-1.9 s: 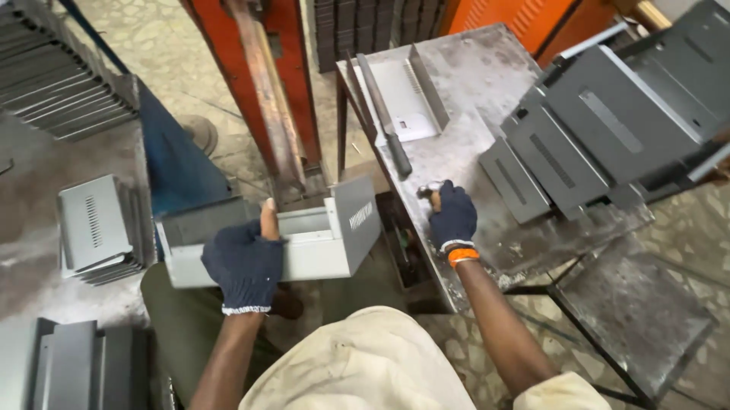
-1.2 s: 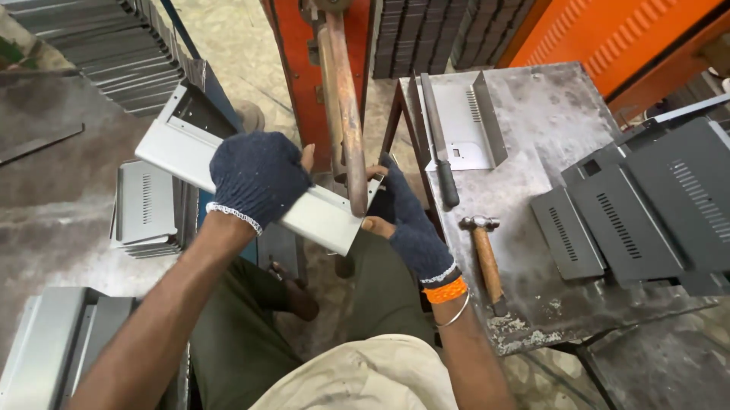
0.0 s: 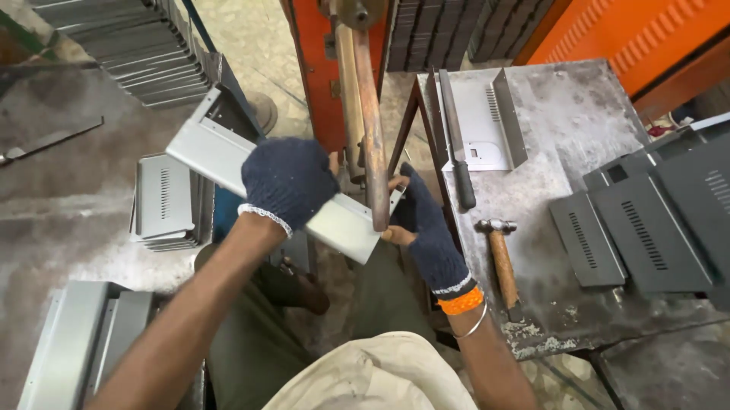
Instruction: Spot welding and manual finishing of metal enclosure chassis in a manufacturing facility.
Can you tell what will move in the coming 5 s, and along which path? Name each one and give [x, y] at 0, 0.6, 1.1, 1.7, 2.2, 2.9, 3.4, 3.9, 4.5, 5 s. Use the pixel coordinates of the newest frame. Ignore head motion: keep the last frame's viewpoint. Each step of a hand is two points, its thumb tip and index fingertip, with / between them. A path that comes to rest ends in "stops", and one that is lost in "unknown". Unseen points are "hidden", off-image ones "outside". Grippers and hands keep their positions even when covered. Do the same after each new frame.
gray metal enclosure chassis: [285, 182] [292, 167] [296, 172] [380, 312] outside outside stops
gray metal enclosure chassis: [66, 345] [66, 345] [66, 345] hidden hidden hidden [48, 379] outside [273, 223] [286, 174]
small vented metal panel: [164, 196] [164, 196] [164, 196] [164, 196] [164, 196] [164, 196] [164, 196] [164, 196] [147, 189] [149, 246]
left hand: [328, 168]/[313, 175] [341, 141]/[324, 147] [341, 151]/[323, 162] [437, 269]/[401, 286] outside [492, 303]/[479, 294] [131, 364]/[16, 404] [78, 335]/[35, 290] [186, 200]/[177, 195] [152, 253]/[177, 233]
right hand: [373, 235]/[386, 185] [457, 167]/[390, 162] [457, 192]/[397, 183] [508, 221]/[473, 252] outside [633, 242]/[634, 230] [273, 339]/[271, 329] [129, 332]/[63, 280] [304, 281]/[333, 238] [334, 271]/[365, 226]

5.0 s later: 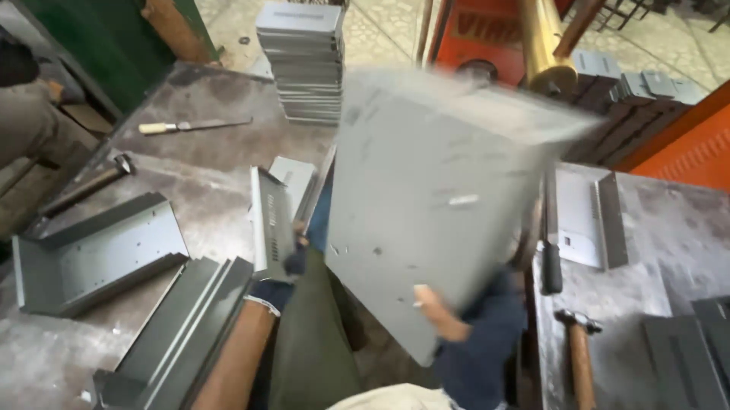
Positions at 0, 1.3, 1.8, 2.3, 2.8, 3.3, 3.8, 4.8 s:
gray metal enclosure chassis: [433, 205] [559, 289] [573, 284] [611, 246] [592, 217] [572, 210] [586, 228] [597, 224]
small vented metal panel: [271, 224] [443, 294] [438, 281] [462, 239] [462, 217] [453, 225] [480, 281] [524, 304]
left hand: [271, 230]/[294, 222] [437, 275]/[442, 282] [467, 337]/[435, 266] [484, 303]/[447, 230] [490, 289]/[448, 208] [485, 297]/[445, 213] [447, 229]/[435, 193] [482, 246]/[497, 237]
right hand: [437, 303]/[475, 273] [521, 346]/[518, 327] [545, 337]/[536, 310] [556, 262]/[558, 268] [540, 260]/[530, 245] [524, 265]/[529, 251] [568, 280]/[566, 264] [607, 273]/[589, 263]

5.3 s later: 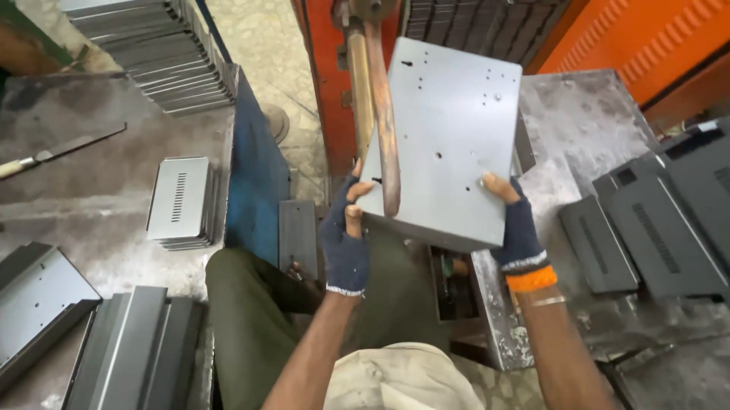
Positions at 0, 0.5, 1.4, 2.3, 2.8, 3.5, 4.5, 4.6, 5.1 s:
gray metal enclosure chassis: [443, 142] [445, 127] [409, 133] [362, 135] [401, 194] [448, 182] [465, 185] [466, 186] [458, 167]
small vented metal panel: [431, 233] [451, 217] [407, 224] [348, 225] [355, 221] [368, 213] [371, 214] [370, 214] [366, 199]
left hand: [357, 195]/[374, 181] [415, 216]/[381, 172] [350, 226]/[332, 169] [295, 210]/[285, 185] [365, 201]/[318, 201] [386, 205]/[357, 159] [385, 221]/[367, 171] [384, 222]/[367, 173] [378, 206]/[356, 159]
right hand: [502, 176]/[498, 159] [500, 146]/[491, 149] [464, 159]/[454, 144] [414, 160]/[417, 139] [446, 215]/[465, 195] [413, 149]/[432, 166] [422, 172]/[441, 180] [424, 174]/[442, 184] [418, 151]/[435, 158]

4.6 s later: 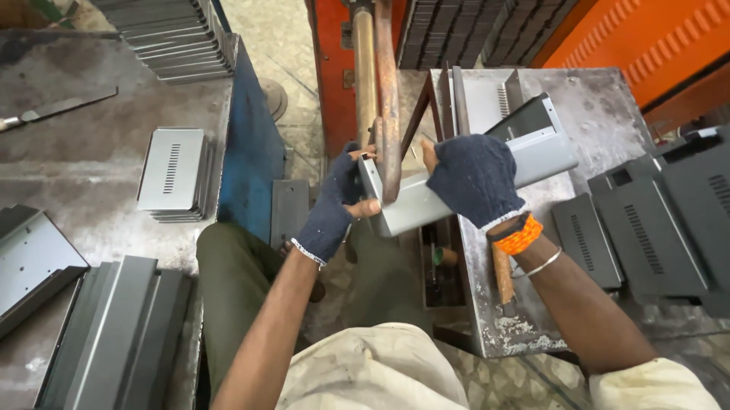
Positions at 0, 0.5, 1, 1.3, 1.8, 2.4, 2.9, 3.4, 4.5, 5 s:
gray metal enclosure chassis: [470, 173] [463, 154] [462, 161] [464, 190] [399, 268] [319, 163] [305, 149] [302, 148] [315, 132] [307, 176]
small vented metal panel: [372, 196] [368, 181] [374, 192] [367, 217] [399, 258] [418, 200] [414, 179] [408, 178] hidden [412, 208]
left hand: [386, 205]/[371, 154] [380, 188]/[359, 139] [377, 191]/[359, 144] [293, 170]/[348, 158] [304, 228]/[323, 238] [374, 153]/[354, 172] [358, 143]/[344, 153] [356, 150]/[343, 153] [366, 136]/[355, 132] [366, 161]/[349, 171]
right hand: [428, 159]/[446, 170] [424, 136]/[440, 144] [429, 149]/[438, 150] [424, 167]/[443, 187] [473, 227]/[446, 230] [395, 227]/[419, 162] [389, 207]/[407, 156] [392, 209]/[407, 160] [412, 169]/[412, 147] [406, 214]/[426, 156]

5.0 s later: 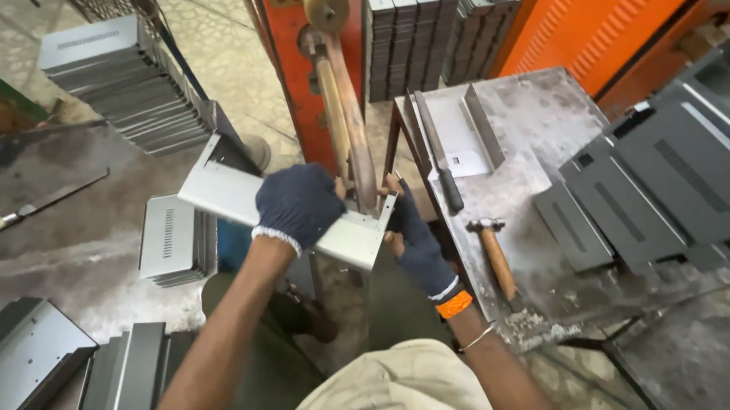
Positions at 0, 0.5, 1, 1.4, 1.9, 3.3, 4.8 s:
gray metal enclosure chassis: [285, 211] [385, 334] outside outside outside hidden hidden
gray metal enclosure chassis: [143, 367] [143, 367] [143, 367] [143, 367] [143, 367] [257, 203] [514, 131]
small vented metal panel: [386, 222] [498, 308] outside outside hidden hidden hidden
small vented metal panel: [168, 235] [168, 235] [168, 235] [168, 235] [168, 235] [156, 223] [287, 246]
left hand: [336, 189]/[324, 200] [450, 295]/[428, 322] [604, 382]/[611, 359] [548, 338]/[550, 323] [280, 280]/[264, 275] [188, 236]/[145, 233] [275, 244]/[313, 233]
right hand: [380, 227]/[388, 174] [496, 243]/[487, 263] outside outside [404, 234]/[410, 231] [269, 248]/[296, 220] [505, 177]/[506, 169]

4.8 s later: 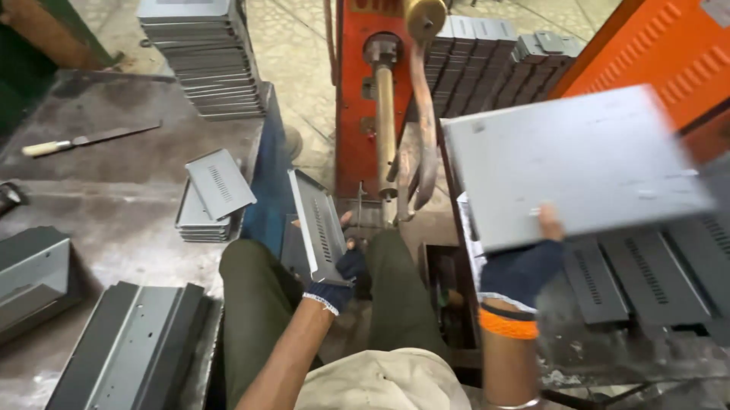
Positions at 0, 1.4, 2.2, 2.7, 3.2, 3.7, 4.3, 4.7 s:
gray metal enclosure chassis: [570, 165] [470, 179] [463, 158] [464, 160] [450, 171] [439, 171] [463, 159] [460, 161]
small vented metal panel: [319, 228] [382, 204] [383, 184] [383, 185] [379, 224] [418, 240] [442, 242] [440, 243]
left hand: [308, 223]/[348, 221] [411, 259]/[366, 197] [414, 238]/[373, 166] [406, 238]/[372, 165] [344, 201]/[352, 188] [357, 199]/[367, 177] [387, 194]/[399, 181] [389, 196]/[405, 187]
right hand: [552, 206]/[553, 199] [459, 232]/[443, 215] [455, 191]/[454, 186] [452, 194]/[459, 195] [476, 213]/[460, 202] [481, 201]/[466, 200] [503, 206]/[489, 203] [509, 207]/[490, 206]

